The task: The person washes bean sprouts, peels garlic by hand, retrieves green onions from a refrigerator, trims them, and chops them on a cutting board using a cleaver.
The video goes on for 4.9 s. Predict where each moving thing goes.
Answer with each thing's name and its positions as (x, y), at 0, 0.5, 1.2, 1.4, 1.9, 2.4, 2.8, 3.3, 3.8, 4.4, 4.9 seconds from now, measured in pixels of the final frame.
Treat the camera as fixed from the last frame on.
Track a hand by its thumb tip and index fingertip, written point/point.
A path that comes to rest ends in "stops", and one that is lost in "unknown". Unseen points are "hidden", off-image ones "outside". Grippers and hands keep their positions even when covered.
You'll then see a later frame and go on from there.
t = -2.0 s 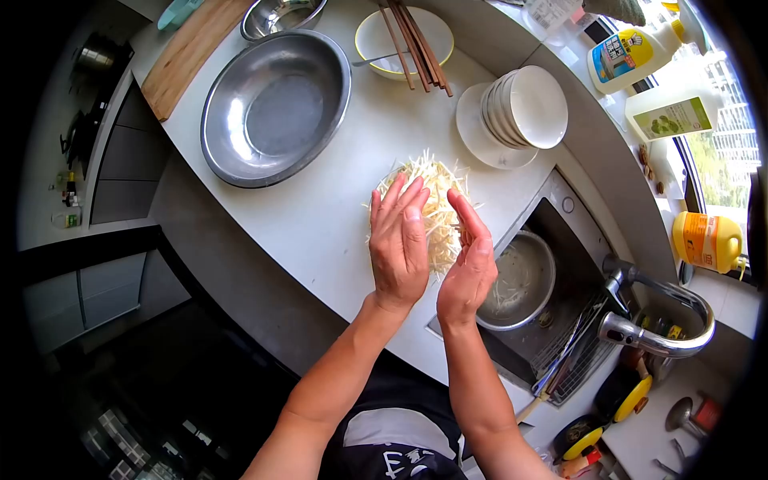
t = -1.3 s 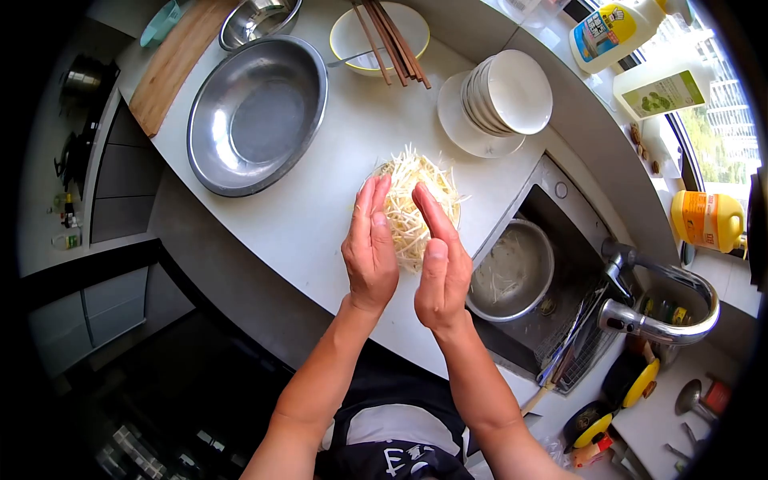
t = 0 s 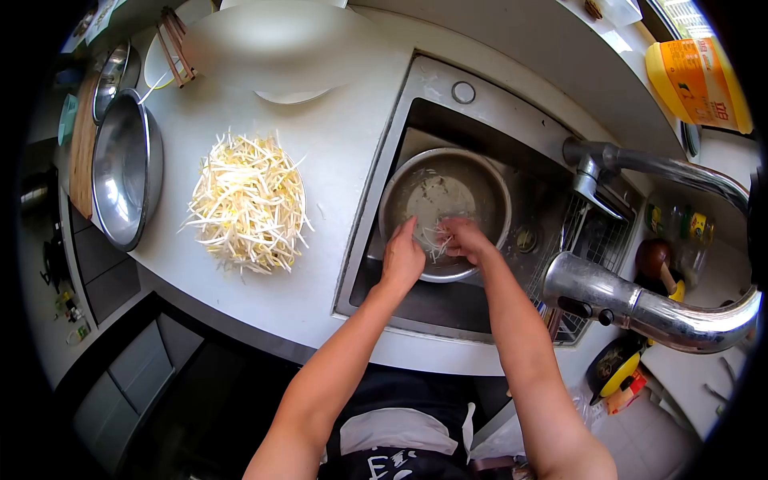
small handful of bean sprouts: (434, 241) (425, 234) (464, 209) (463, 193) (455, 177) (469, 213) (435, 202) (468, 242) (479, 246) (484, 284) (124, 353)
left hand: (411, 234)/(415, 218) (411, 242)/(419, 229) (424, 197)/(417, 182) (427, 185)/(428, 186) (428, 174)/(429, 169) (416, 206)/(417, 203) (414, 195)/(418, 194) (423, 225)/(424, 218) (416, 217)/(416, 217) (469, 297)/(473, 285) (277, 325)/(269, 305)
right hand: (442, 223)/(438, 227) (425, 220)/(413, 231) (474, 200)/(467, 202) (476, 183)/(469, 182) (468, 169)/(458, 167) (471, 199)/(467, 202) (442, 189)/(433, 192) (480, 225)/(472, 230) (491, 226)/(482, 235) (502, 251)/(496, 276) (323, 246)/(330, 269)

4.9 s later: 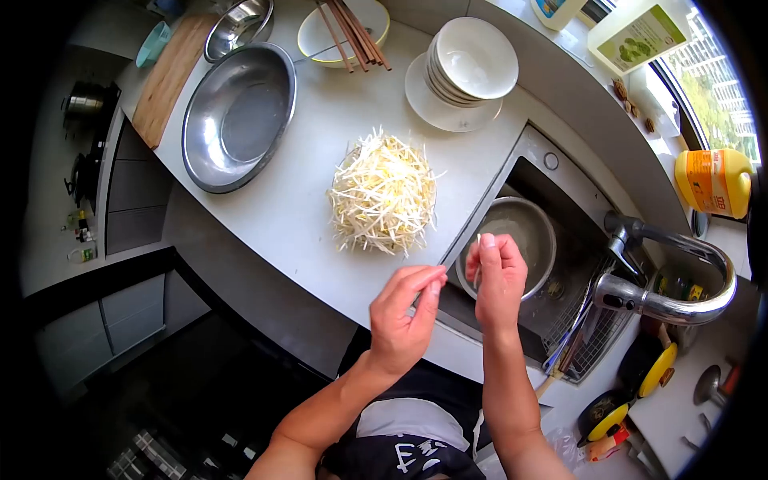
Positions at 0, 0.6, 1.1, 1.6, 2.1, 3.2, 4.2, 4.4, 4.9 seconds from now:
left hand: (434, 285)/(438, 267) (337, 226)/(339, 186) (343, 232)/(334, 192) (313, 223)/(303, 199) (327, 208)/(317, 199) (308, 214)/(304, 213) (315, 230)/(311, 221) (319, 221)/(315, 209) (400, 305)/(399, 301)
right hand: (488, 236)/(479, 254) (373, 199)/(365, 160) (371, 220)/(350, 176) (369, 225)/(341, 190) (382, 213)/(358, 193) (378, 219)/(344, 181) (489, 248)/(488, 250) (495, 270)/(495, 266) (483, 286)/(484, 285)

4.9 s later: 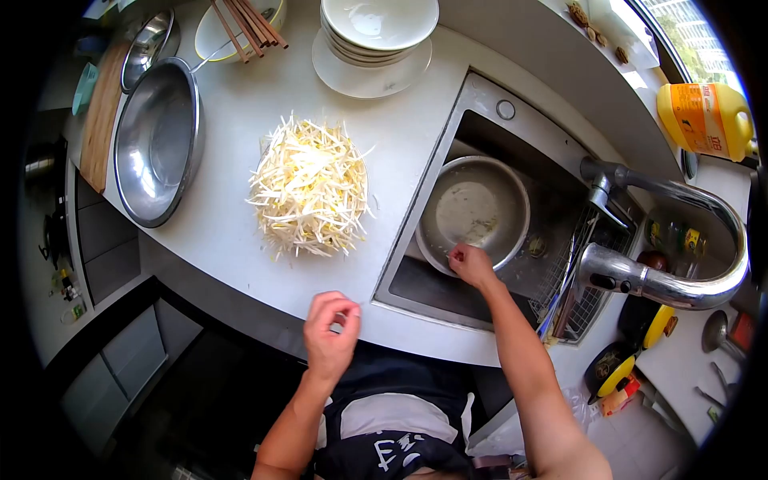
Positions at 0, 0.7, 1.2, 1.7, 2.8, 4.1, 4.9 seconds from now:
left hand: (353, 308)/(351, 305) (365, 310)/(356, 300) (247, 237)/(239, 200) (458, 309)/(459, 298) (481, 336)/(488, 316) (323, 247)/(319, 252) (312, 243)/(314, 234)
right hand: (454, 260)/(455, 259) (408, 270)/(413, 262) (297, 225)/(287, 200) (467, 295)/(476, 312) (520, 284)/(536, 263) (375, 184)/(373, 182) (370, 185)/(359, 175)

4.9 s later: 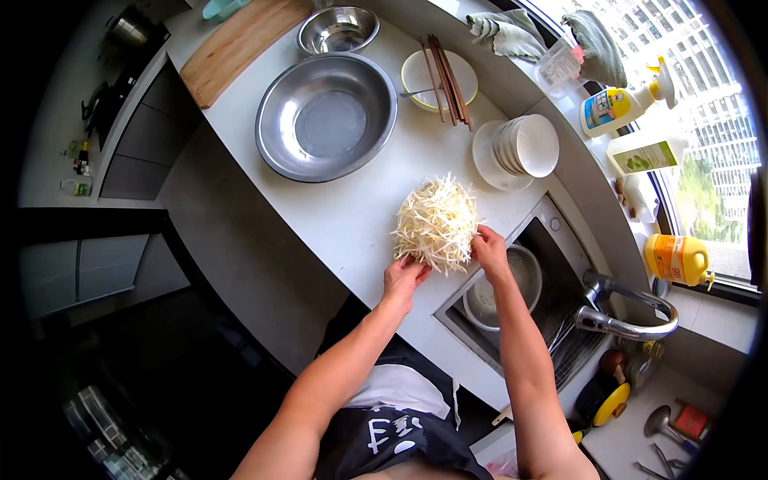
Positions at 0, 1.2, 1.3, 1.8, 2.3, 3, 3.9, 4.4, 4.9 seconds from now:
plate of bean sprouts: (437, 223) (239, 176) (221, 159) (206, 72) (235, 28) (261, 16) stops
left hand: (424, 258)/(423, 252) (218, 214)/(224, 206) (204, 197)/(208, 190) (191, 99)/(197, 99) (217, 47)/(222, 48) (245, 33)/(250, 32) (220, 62)/(222, 65) (218, 87)/(229, 81) (187, 119)/(194, 116)
right hand: (473, 238)/(465, 229) (290, 189)/(285, 181) (263, 163)/(263, 162) (231, 77)/(228, 77) (255, 39)/(253, 38) (274, 29)/(274, 28) (256, 57)/(254, 61) (232, 114)/(245, 111) (243, 66)/(247, 69)

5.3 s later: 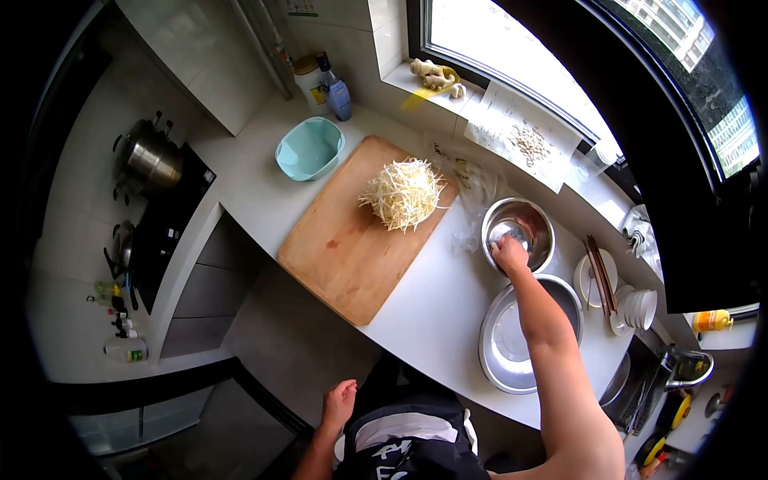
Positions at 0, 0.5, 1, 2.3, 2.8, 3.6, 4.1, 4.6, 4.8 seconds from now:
garlic clove: (494, 246) (485, 378) outside outside outside outside stops
left hand: (352, 387)/(354, 382) (456, 384)/(464, 374) outside outside outside unknown
right hand: (494, 246)/(502, 244) (490, 390)/(494, 381) outside outside outside unknown

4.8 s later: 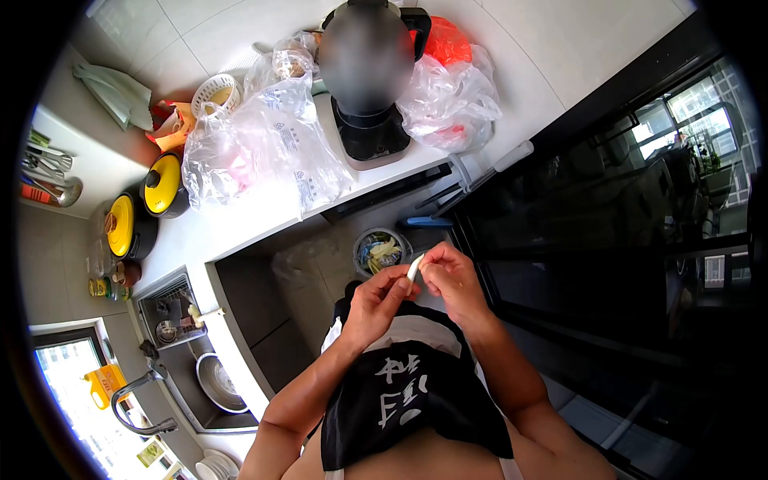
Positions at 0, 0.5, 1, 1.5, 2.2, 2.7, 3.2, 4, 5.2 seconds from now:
left hand: (405, 282)/(414, 273) (406, 281)/(409, 268) (406, 280)/(407, 266) (400, 278)/(407, 261) (402, 277)/(406, 261) (403, 280)/(405, 266) (403, 277)/(406, 266) (400, 266)/(402, 256) (399, 268)/(405, 264)
right hand: (423, 267)/(426, 267) (423, 263)/(424, 260) (425, 262)/(427, 260) (426, 262)/(426, 261) (422, 264)/(424, 261) (420, 260)/(418, 259) (415, 258)/(413, 258) (406, 267)/(407, 265) (411, 274)/(413, 272)

